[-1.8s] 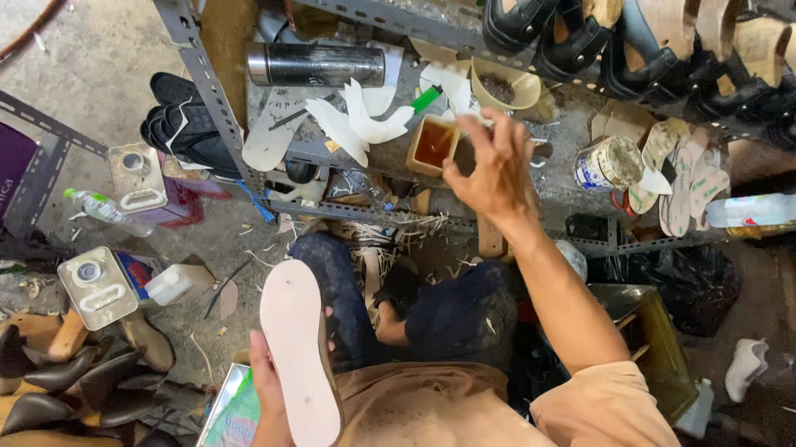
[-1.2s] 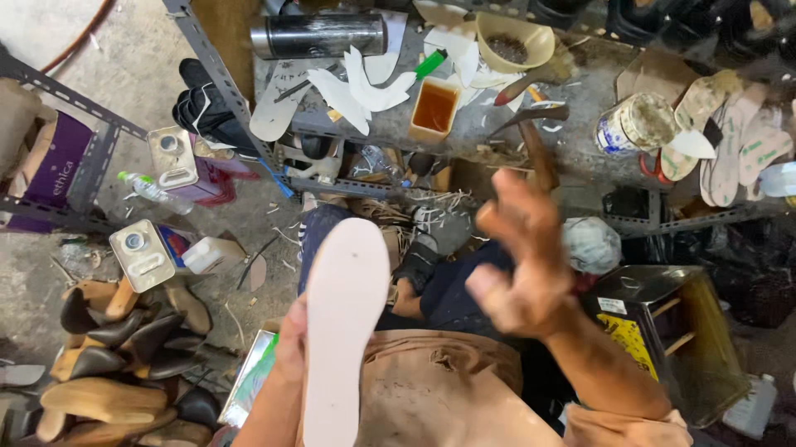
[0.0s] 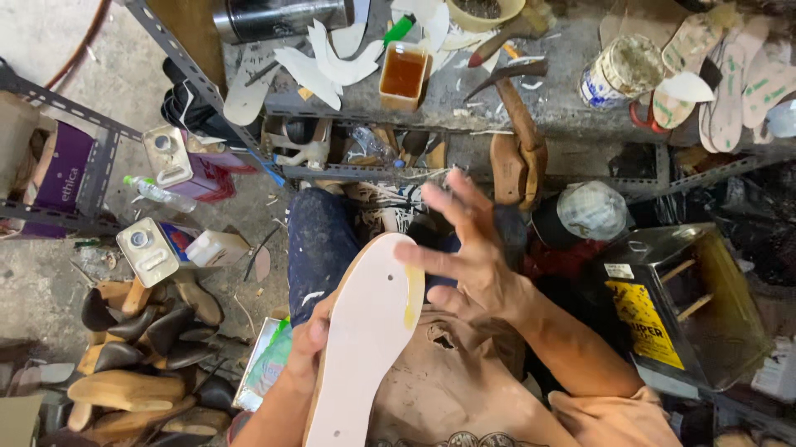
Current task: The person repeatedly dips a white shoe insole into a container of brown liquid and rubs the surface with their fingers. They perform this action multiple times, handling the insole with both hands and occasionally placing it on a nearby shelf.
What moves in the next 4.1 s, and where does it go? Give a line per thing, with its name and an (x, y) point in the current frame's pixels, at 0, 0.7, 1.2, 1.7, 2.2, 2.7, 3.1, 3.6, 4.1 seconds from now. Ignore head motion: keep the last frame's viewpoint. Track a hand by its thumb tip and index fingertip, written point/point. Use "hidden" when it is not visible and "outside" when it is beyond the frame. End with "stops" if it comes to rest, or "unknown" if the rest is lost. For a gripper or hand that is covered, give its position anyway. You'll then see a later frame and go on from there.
wooden shoe last with white insole: (363, 341) (361, 317) (346, 289) (356, 285) (305, 247) (322, 257) (313, 246) (334, 244) (338, 258)
left hand: (324, 332)/(380, 280) (313, 279)/(356, 315) (314, 238)/(366, 274) (313, 251)/(383, 248) (251, 246)/(318, 224) (278, 235)/(333, 220) (268, 225)/(326, 208) (286, 219)/(350, 205) (287, 233)/(352, 209)
right hand: (440, 301)/(397, 253) (421, 322)/(395, 287) (401, 351)/(362, 326) (387, 306)/(354, 270) (384, 374)/(355, 337) (410, 126)/(411, 65) (424, 104)/(417, 41) (370, 319)/(334, 270) (389, 308)/(351, 263)

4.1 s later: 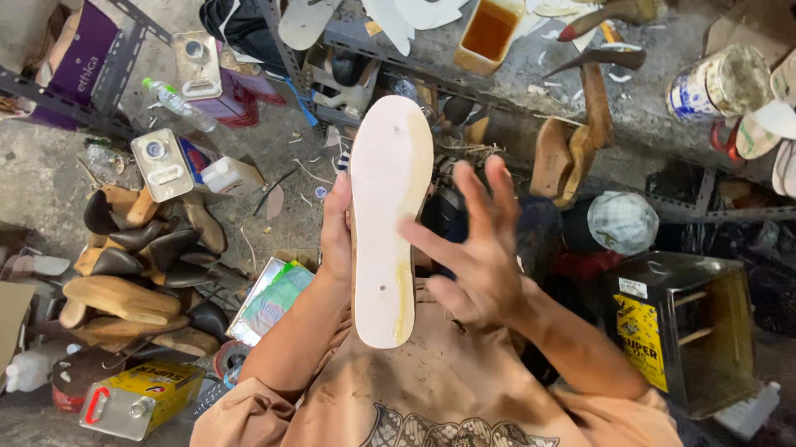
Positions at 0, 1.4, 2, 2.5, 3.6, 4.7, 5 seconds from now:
wooden shoe last with white insole: (387, 221) (332, 218) (348, 234) (345, 235) (360, 229) (371, 215) (369, 214)
left hand: (342, 182)/(410, 171) (364, 254)/(299, 207) (369, 280)/(313, 230) (355, 290)/(311, 234) (382, 286)/(326, 230) (403, 254)/(340, 212) (402, 251)/(336, 212)
right hand: (441, 287)/(406, 230) (497, 54)/(517, 23) (414, 204)/(409, 161) (411, 240)/(396, 214) (403, 246)/(375, 217) (486, 119)/(543, 52) (472, 81)/(499, 24)

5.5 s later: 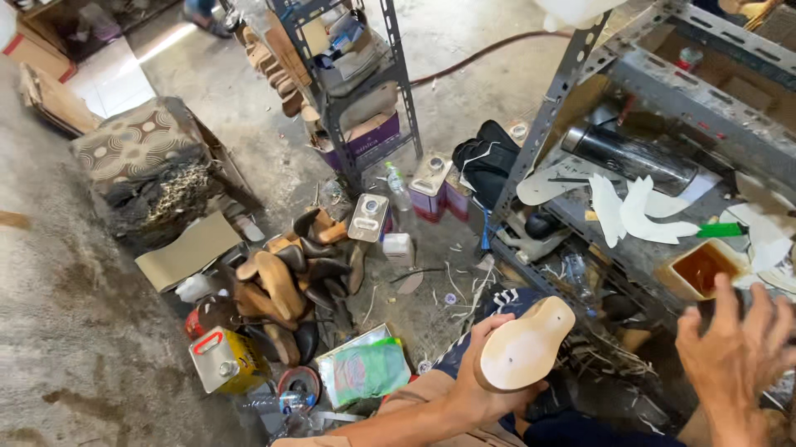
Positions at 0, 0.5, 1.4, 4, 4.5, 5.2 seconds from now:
left hand: (541, 393)/(507, 327) (530, 400)/(501, 329) (522, 401)/(507, 332) (536, 293)/(533, 268) (585, 376)/(598, 344) (447, 317)/(467, 321)
right hand: (697, 315)/(727, 283) (530, 438)/(525, 385) (494, 432)/(469, 384) unknown

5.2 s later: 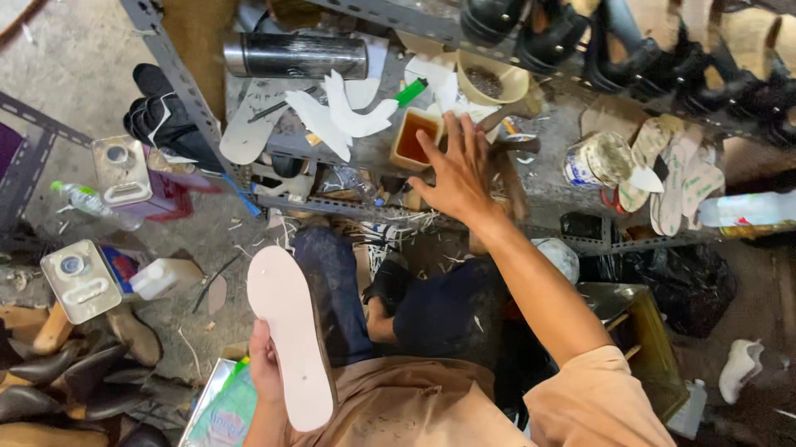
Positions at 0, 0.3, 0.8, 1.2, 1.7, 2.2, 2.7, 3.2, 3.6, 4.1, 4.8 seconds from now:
wooden shoe last with white insole: (292, 337) (290, 339) (312, 345) (358, 414) (369, 435) (376, 434) (367, 399) (362, 376) (348, 342) (327, 317) (296, 330)
left hand: (262, 330)/(285, 312) (255, 327)/(284, 304) (277, 327)/(298, 295) (336, 401)/(366, 328) (352, 434)/(387, 353) (359, 436)/(389, 353) (339, 386)/(361, 320) (339, 362)/(347, 302) (316, 332)/(330, 286) (285, 323)/(281, 276) (332, 342)/(255, 312)
right hand: (411, 185)/(418, 137) (422, 171)/(430, 145) (492, 217)/(489, 182) (451, 406)/(426, 348) outside/(429, 424) (468, 399)/(416, 369) outside/(389, 418) outside/(385, 423) (405, 401)/(365, 361) (411, 442)/(365, 418) (428, 200)/(441, 148)

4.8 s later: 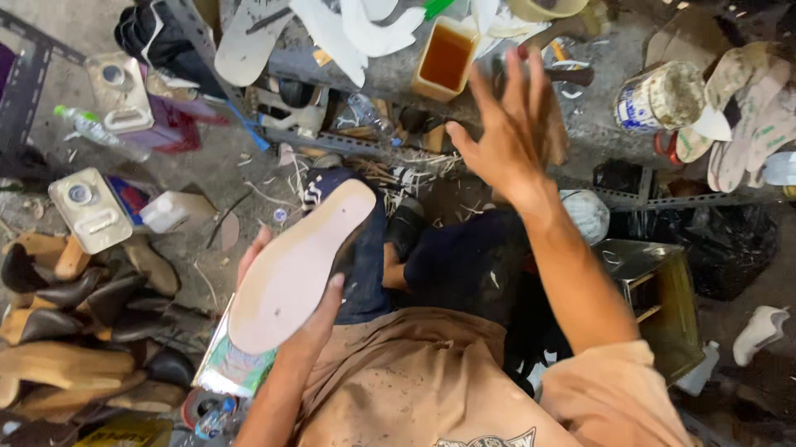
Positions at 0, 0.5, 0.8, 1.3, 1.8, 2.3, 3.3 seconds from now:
wooden shoe last with white insole: (300, 267) (307, 272) (319, 282) (325, 287) (326, 287) (324, 285) (334, 270)
left hand: (337, 282)/(255, 246) (341, 302)/(257, 262) (349, 319)/(273, 278) (357, 321)/(283, 290) (359, 317)/(282, 283) (357, 319)/(273, 287) (383, 306)/(286, 273)
right hand: (450, 133)/(470, 67) (453, 84)/(469, 51) (478, 139)/(479, 112) (372, 250)/(369, 203) (383, 236)/(364, 205) (359, 319)/(338, 266) (377, 320)/(357, 283)

